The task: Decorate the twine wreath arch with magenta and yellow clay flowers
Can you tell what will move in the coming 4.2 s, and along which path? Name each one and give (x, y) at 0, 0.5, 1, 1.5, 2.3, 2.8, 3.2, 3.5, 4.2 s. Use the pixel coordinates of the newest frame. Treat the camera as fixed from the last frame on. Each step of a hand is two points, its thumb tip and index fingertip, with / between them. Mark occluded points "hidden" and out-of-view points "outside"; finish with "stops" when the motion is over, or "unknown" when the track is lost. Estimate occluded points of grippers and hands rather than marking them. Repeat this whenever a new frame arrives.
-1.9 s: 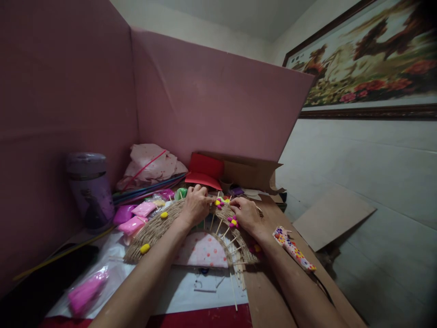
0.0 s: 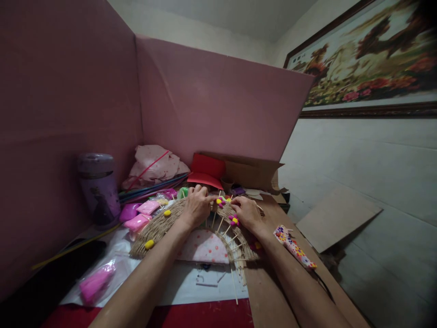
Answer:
small magenta clay piece: hidden hidden (212, 233) (211, 238) (212, 239) (212, 240) (206, 240) (210, 235) (210, 240)
left hand: (210, 199)/(217, 198) (213, 210)/(213, 212) (213, 232)/(208, 229) (212, 235)/(208, 233) (213, 238)/(209, 233) (212, 237)/(206, 231) (211, 236)/(210, 231) (210, 233)/(207, 242) (210, 234)/(211, 245)
right hand: (233, 204)/(229, 205) (222, 210)/(218, 213) (212, 237)/(209, 236) (212, 239)/(209, 237) (211, 241)/(210, 239) (212, 242)/(215, 244) (218, 233)/(216, 229) (211, 242)/(208, 233) (212, 239)/(209, 237)

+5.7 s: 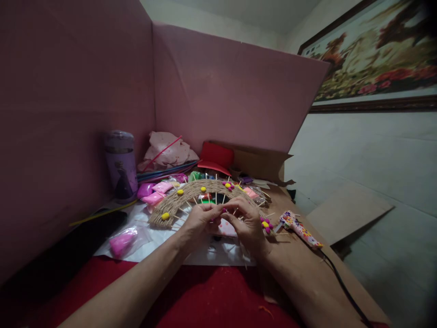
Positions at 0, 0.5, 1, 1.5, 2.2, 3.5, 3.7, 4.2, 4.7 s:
small magenta clay piece: (224, 210) (223, 208) (224, 208) (223, 208) (224, 208) (222, 210) (222, 210) (217, 205) (217, 208)
left hand: (226, 205)/(222, 215) (224, 203)/(219, 216) (225, 206)/(219, 215) (222, 200)/(222, 213) (226, 209)/(224, 205) (223, 207)/(220, 206) (223, 206)/(220, 206) (217, 202)/(216, 202) (219, 202)/(218, 205)
right hand: (223, 211)/(222, 211) (226, 209)/(223, 209) (226, 209)/(224, 207) (226, 209)/(224, 209) (227, 208)/(227, 205) (223, 208)/(225, 211) (223, 207)/(224, 210) (237, 199)/(235, 203) (234, 201)/(233, 200)

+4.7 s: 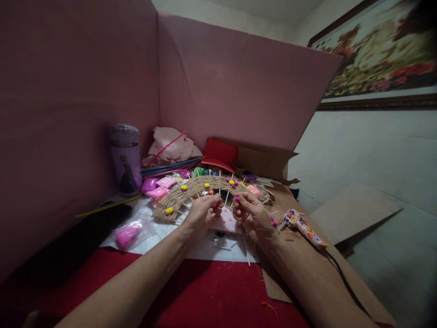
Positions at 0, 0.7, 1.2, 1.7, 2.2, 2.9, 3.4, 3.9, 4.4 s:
left hand: (223, 197)/(222, 201) (231, 204)/(226, 213) (226, 197)/(223, 210) (228, 197)/(225, 210) (229, 199)/(221, 214) stops
right hand: (238, 197)/(237, 197) (229, 204)/(230, 205) (230, 203)/(230, 205) (232, 204)/(229, 205) (228, 208)/(226, 207) stops

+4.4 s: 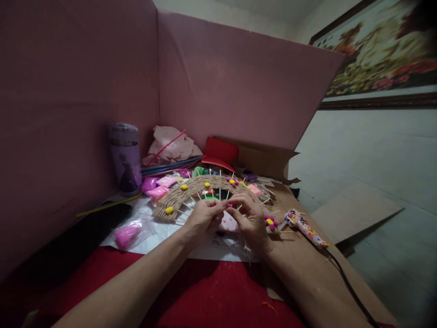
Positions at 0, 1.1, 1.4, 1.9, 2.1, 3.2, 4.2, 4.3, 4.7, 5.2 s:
small magenta clay piece: (227, 206) (228, 204) (228, 203) (229, 203) (228, 204) (228, 204) (228, 203) (227, 203) (228, 201) (224, 197)
left hand: (229, 199)/(220, 212) (228, 199)/(220, 211) (228, 198)/(221, 210) (232, 199)/(220, 210) (232, 199)/(219, 211) (230, 197)/(219, 211) (231, 199)/(220, 209) (230, 197)/(221, 209) (230, 195)/(220, 209) (226, 194)/(223, 202)
right hand: (229, 207)/(228, 205) (231, 205)/(229, 206) (230, 204)/(229, 206) (231, 204)/(230, 205) (230, 205)/(230, 205) (229, 206)/(230, 206) (231, 205)/(230, 205) (231, 204)/(230, 205) (230, 204)/(229, 205) (237, 194)/(236, 193)

